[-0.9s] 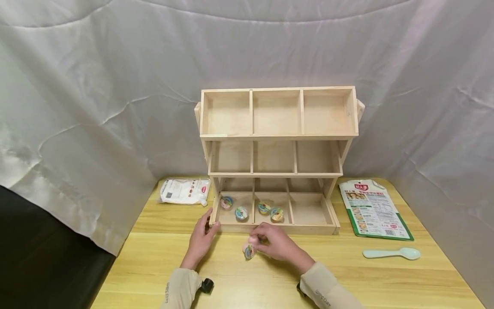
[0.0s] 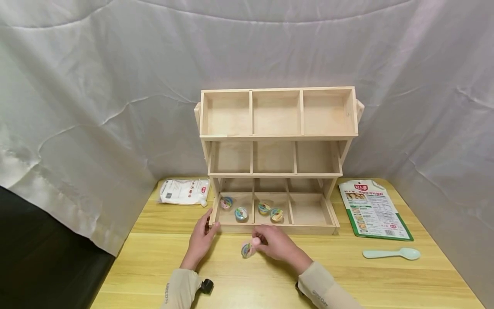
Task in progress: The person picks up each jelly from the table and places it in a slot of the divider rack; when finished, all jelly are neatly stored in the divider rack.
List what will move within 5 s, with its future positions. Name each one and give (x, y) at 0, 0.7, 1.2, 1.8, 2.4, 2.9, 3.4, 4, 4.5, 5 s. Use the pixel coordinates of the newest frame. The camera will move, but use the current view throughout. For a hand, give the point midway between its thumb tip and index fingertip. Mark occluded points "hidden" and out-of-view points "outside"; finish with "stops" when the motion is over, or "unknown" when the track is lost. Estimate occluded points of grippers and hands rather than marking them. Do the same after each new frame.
pink jelly cup: (255, 242) (258, 242) (258, 235) (260, 226) (263, 223) (267, 224) (269, 223) (269, 224) (271, 221) (284, 203)
right hand: (255, 245) (258, 244) (258, 236) (260, 223) (262, 221) (262, 224) (264, 224) (264, 224) (267, 220) (286, 201)

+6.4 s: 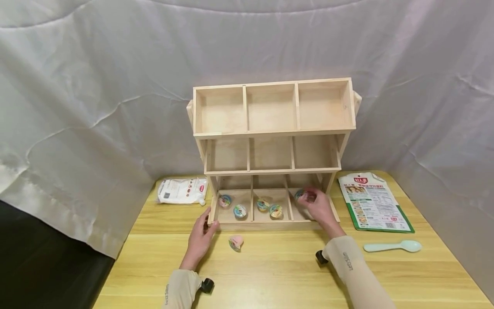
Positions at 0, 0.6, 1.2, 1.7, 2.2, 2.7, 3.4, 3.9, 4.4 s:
right hand: (303, 195) (302, 198) (301, 200) (302, 200) (303, 200) (302, 199) (301, 198) (295, 195) (280, 200)

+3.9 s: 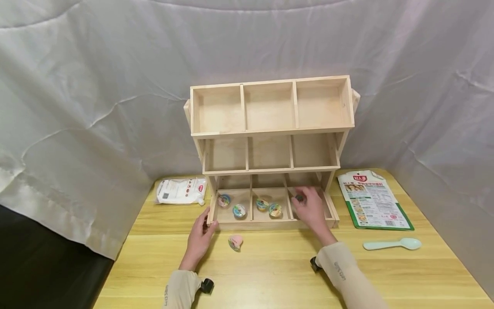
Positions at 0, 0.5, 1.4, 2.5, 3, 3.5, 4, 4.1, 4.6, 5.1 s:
pink jelly cup: (235, 242) (235, 242) (235, 242) (235, 242) (235, 244) (237, 242) (239, 231) (240, 231) (245, 227) (247, 224)
right hand: (295, 195) (279, 199) (259, 225) (237, 245) (235, 246) (236, 243) (239, 232) (240, 231) (243, 229) (244, 225)

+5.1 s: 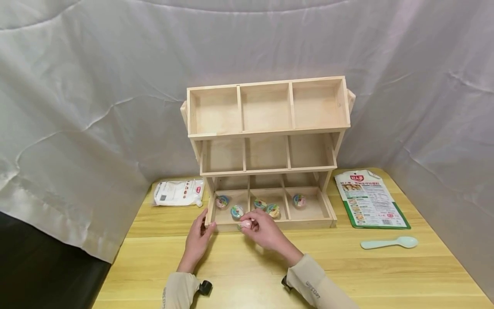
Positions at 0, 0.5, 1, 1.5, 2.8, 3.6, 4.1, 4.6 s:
pink jelly cup: (245, 225) (244, 226) (250, 219) (257, 213) (293, 201) (311, 195) (315, 197) (315, 198)
right hand: (242, 226) (243, 220) (250, 214) (258, 208) (292, 195) (310, 189) (314, 192) (317, 193)

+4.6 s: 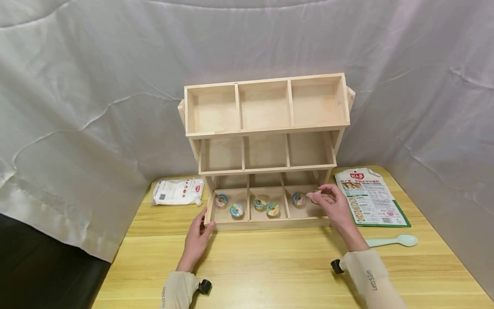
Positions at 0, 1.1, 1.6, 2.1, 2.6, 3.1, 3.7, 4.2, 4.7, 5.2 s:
pink jelly cup: (314, 197) (316, 199) (318, 203) stops
right hand: (316, 192) (316, 198) (316, 203) stops

